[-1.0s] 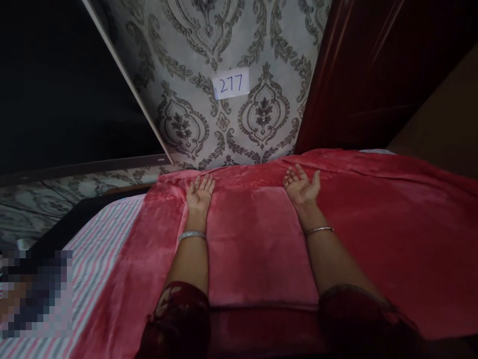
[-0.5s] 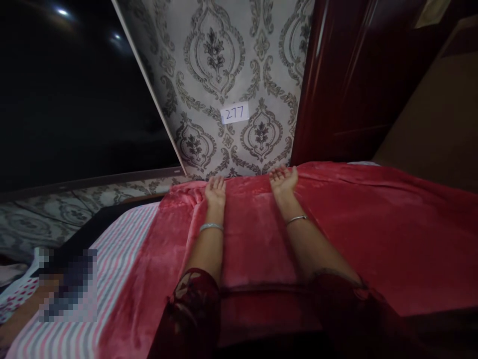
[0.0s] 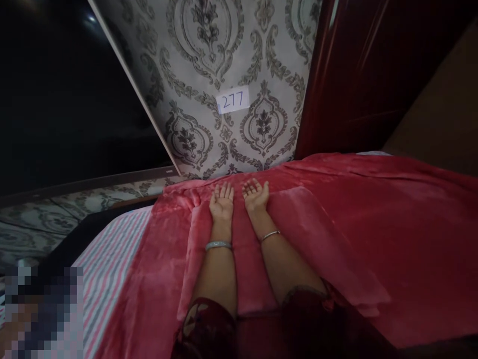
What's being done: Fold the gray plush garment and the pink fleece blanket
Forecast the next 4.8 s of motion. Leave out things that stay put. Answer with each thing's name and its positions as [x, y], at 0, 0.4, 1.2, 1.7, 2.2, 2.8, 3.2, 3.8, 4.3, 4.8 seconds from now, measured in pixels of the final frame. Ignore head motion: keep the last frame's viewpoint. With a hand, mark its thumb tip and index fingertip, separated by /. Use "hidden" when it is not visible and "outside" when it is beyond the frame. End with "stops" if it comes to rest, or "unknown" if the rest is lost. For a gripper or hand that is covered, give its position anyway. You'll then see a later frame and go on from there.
left hand: [214, 191]/[218, 186] [211, 190]/[217, 184] [213, 189]/[219, 184] [229, 179]/[237, 171] [231, 186]/[240, 180] [198, 183]/[205, 175] [199, 196]/[207, 189] [199, 193]/[208, 186] [199, 193]/[206, 185] [204, 189]/[209, 183]
right hand: [267, 183]/[255, 181] [266, 179]/[255, 177] [314, 177]/[297, 172] [314, 178]/[296, 174] [314, 178]/[296, 173] [280, 160]/[266, 158] [280, 182]/[266, 178] [295, 169]/[281, 165] [305, 176]/[290, 171] [314, 169]/[299, 165]

